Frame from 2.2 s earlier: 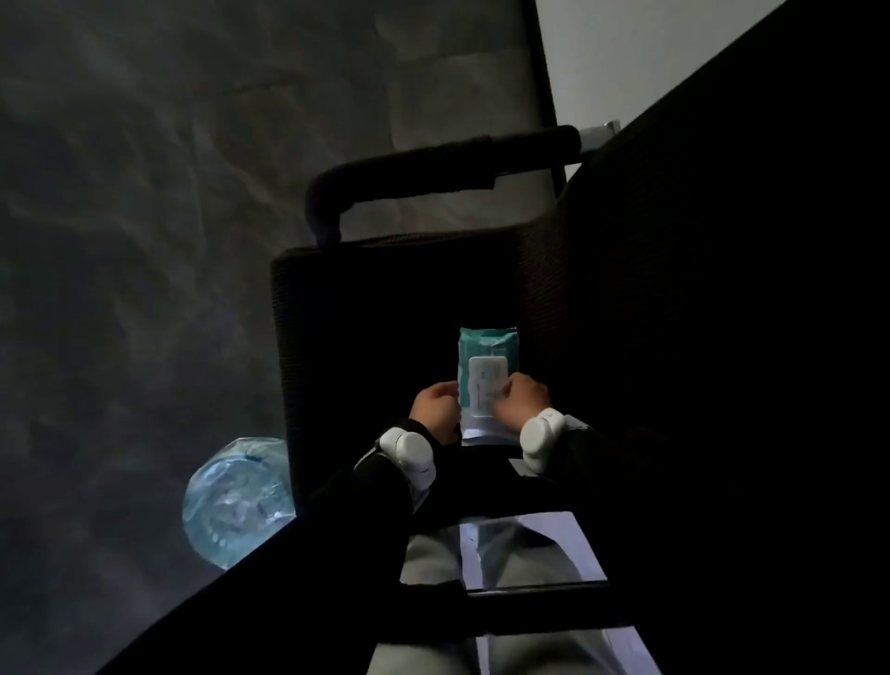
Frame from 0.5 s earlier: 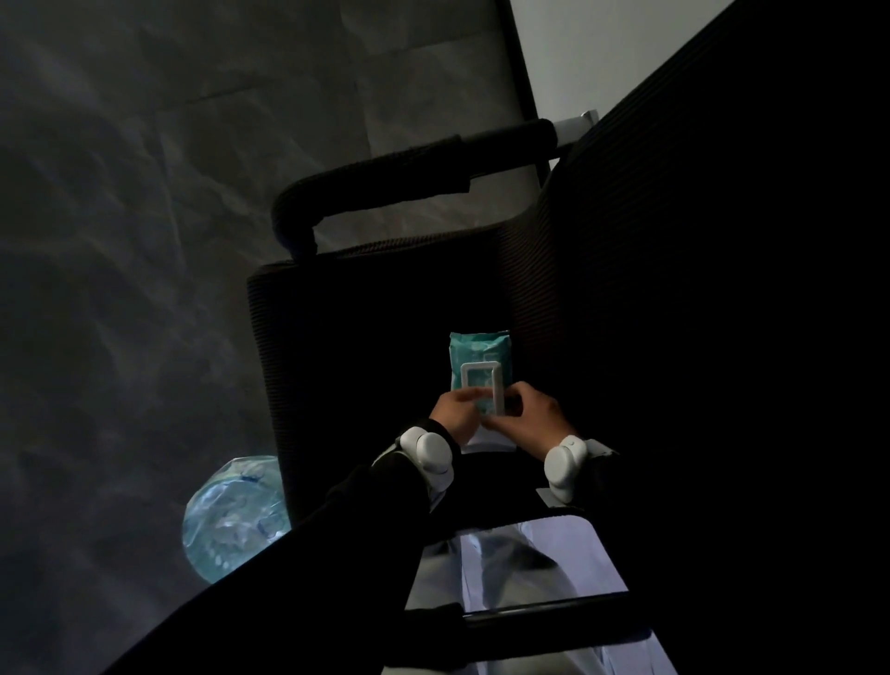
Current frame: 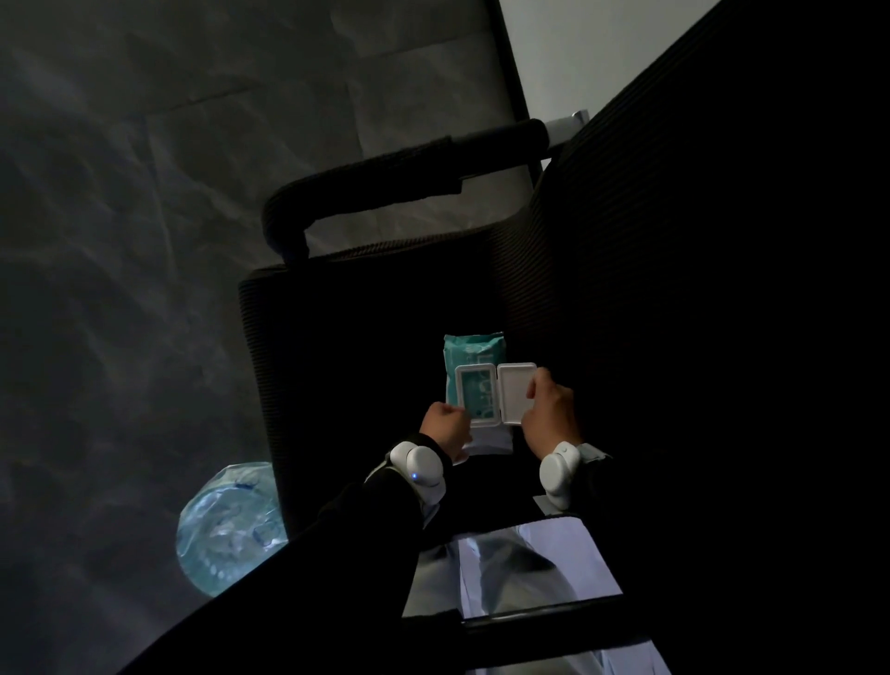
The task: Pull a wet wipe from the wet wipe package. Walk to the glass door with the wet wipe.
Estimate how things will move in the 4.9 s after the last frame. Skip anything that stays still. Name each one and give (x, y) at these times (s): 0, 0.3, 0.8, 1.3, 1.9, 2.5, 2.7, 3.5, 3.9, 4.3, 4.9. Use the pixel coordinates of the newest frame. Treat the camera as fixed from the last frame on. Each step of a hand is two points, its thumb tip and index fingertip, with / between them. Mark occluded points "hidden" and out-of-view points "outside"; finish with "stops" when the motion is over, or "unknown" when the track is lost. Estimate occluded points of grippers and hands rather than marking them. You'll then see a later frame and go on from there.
white wet wipe: hidden hidden hidden hidden hidden hidden hidden (488, 403) (470, 366) (524, 300) hidden
left hand: (462, 417)/(468, 419) (461, 415)/(463, 405) (465, 407)/(463, 368) (456, 431)/(459, 374) (461, 426)/(461, 384) (460, 428)/(469, 386) (463, 422)/(473, 377) (480, 409)/(479, 388) (459, 357)/(467, 374) (475, 238)/(497, 295) unknown
right hand: (548, 405)/(536, 390) (523, 404)/(520, 402) (501, 416)/(496, 408) (491, 424)/(471, 388) (496, 417)/(482, 401) (483, 419)/(473, 400) (480, 402)/(473, 399) (506, 391)/(487, 394) (495, 372)/(494, 367) (557, 292)/(545, 322) unknown

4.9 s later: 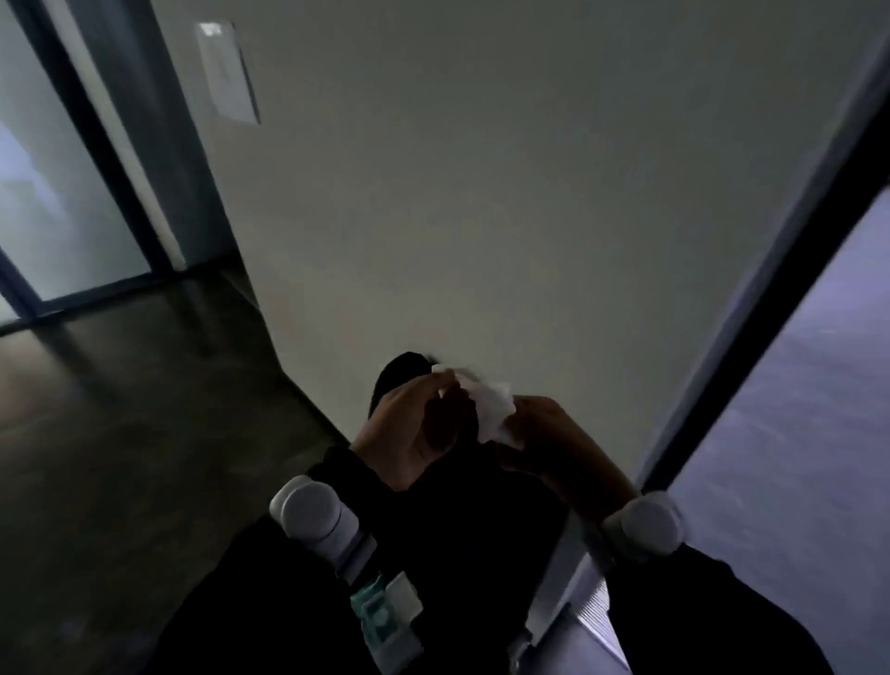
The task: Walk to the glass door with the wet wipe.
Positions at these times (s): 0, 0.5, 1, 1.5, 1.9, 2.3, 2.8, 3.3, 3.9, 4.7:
white wet wipe: (484, 406) outside hidden hidden outside outside outside outside outside outside
left hand: (451, 377)/(463, 386) outside unknown
right hand: (489, 415)/(486, 424) outside unknown

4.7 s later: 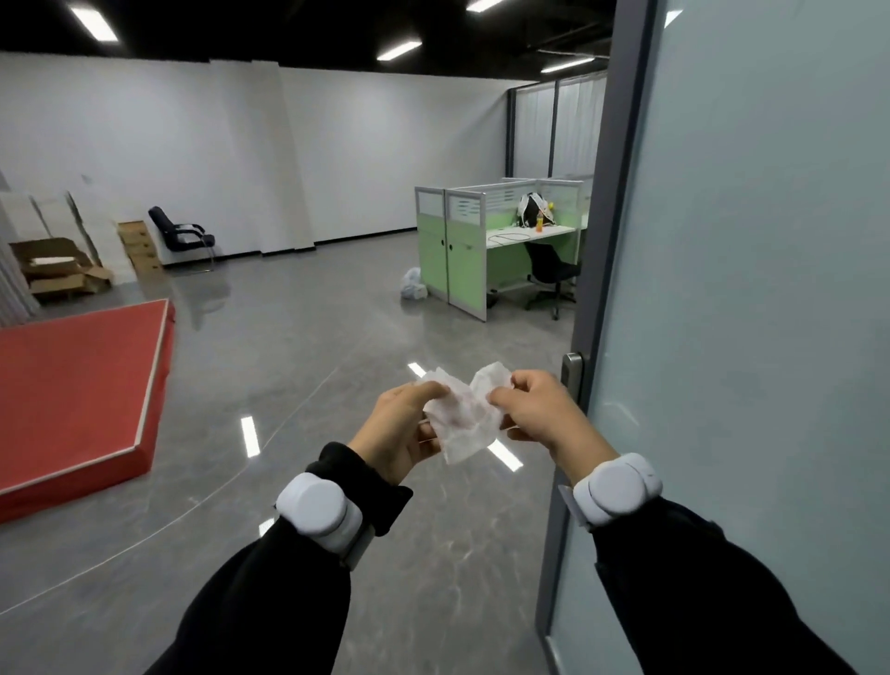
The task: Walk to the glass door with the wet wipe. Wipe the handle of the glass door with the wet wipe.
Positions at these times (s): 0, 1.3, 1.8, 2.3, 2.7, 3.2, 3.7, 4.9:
white wet wipe: (464, 411) (533, 359) (545, 380) (542, 402) (545, 411) (535, 400) (537, 395) (541, 412)
left hand: (450, 396)/(455, 396) (513, 345)/(507, 344) (534, 369)/(530, 364) (542, 385)/(547, 390) (544, 393)/(549, 401) (541, 398)/(541, 395) (552, 376)/(552, 386) (558, 369)/(597, 354)
right hand: (493, 397)/(497, 406) (561, 365)/(558, 362) (570, 392)/(572, 399) (563, 402)/(562, 409) (561, 409)/(576, 420) (547, 394)/(550, 396) (553, 389)/(551, 411) (550, 408)/(538, 439)

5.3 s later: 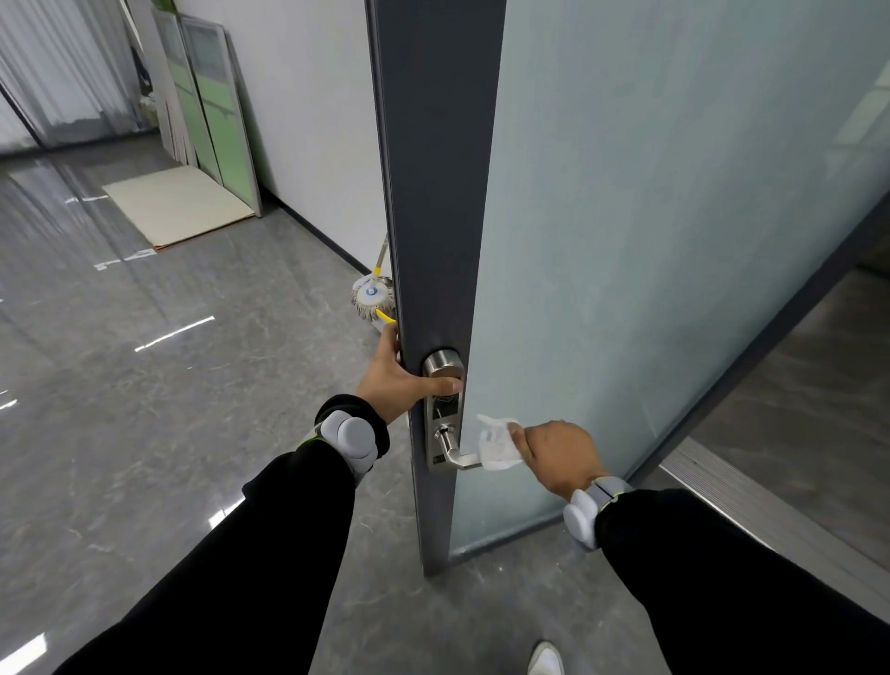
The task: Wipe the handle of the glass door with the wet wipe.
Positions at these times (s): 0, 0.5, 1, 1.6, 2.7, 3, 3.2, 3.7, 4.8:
white wet wipe: (499, 443) (472, 456) (434, 451) (445, 459) (484, 454) (451, 467) (436, 461) (434, 457) (493, 443)
right hand: (521, 424)/(525, 434) (487, 436)/(506, 458) (441, 426)/(465, 444) (454, 443)/(484, 470) (494, 433)/(515, 453) (459, 442)/(494, 469) (443, 435)/(477, 463) (451, 429)/(465, 445) (517, 434)/(513, 420)

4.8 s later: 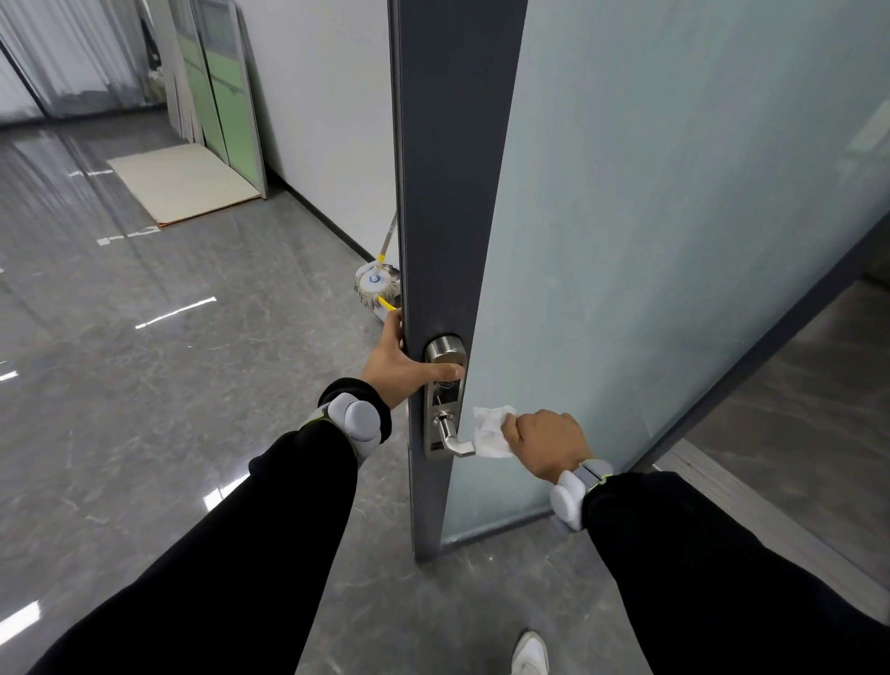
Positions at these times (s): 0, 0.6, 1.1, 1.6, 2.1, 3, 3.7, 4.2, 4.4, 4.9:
white wet wipe: (491, 431) (439, 441) (437, 441) (452, 437) (445, 439) (477, 451) (480, 454) (440, 447) (449, 460) (464, 454)
right hand: (516, 423)/(513, 409) (453, 421)/(472, 441) (444, 414)/(467, 431) (468, 413)/(474, 409) (435, 421)/(463, 420) (478, 416)/(501, 438) (481, 419)/(500, 443) (445, 425)/(462, 438) (437, 428)/(455, 431) (441, 417)/(464, 434)

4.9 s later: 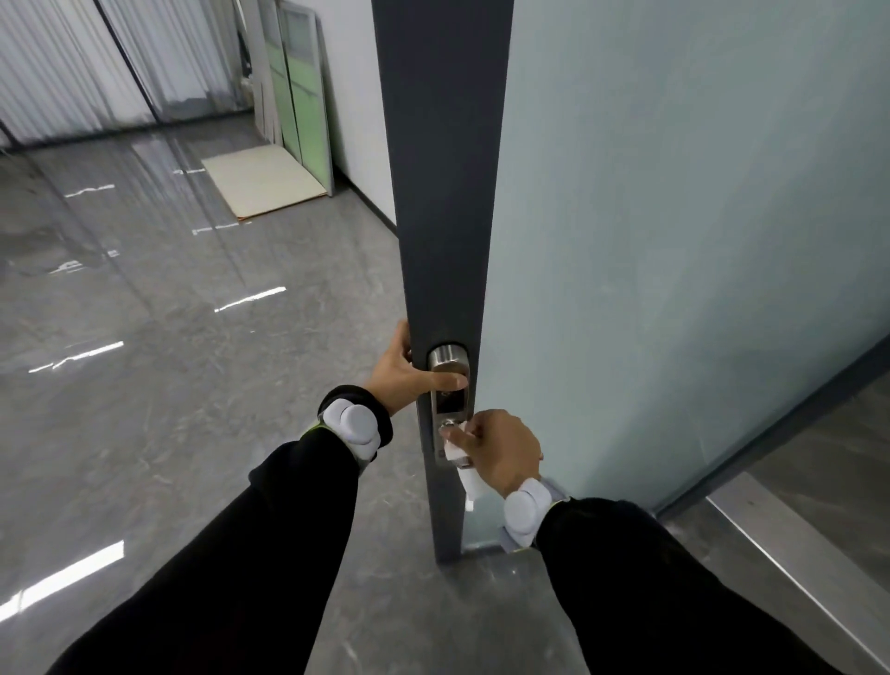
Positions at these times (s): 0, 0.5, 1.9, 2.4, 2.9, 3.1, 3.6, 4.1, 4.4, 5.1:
white wet wipe: (463, 465) (471, 465) (456, 456) (467, 486) (461, 482) (463, 485) (487, 474) (498, 477) (502, 496) (456, 461)
right hand: (443, 425)/(467, 444) (474, 446)/(490, 452) (443, 466)/(474, 456) (419, 442)/(460, 466) (428, 431)/(456, 467) (434, 443)/(478, 465) (467, 456)/(516, 469) (474, 428)/(493, 474) (471, 497)/(506, 491) (459, 469)/(476, 458)

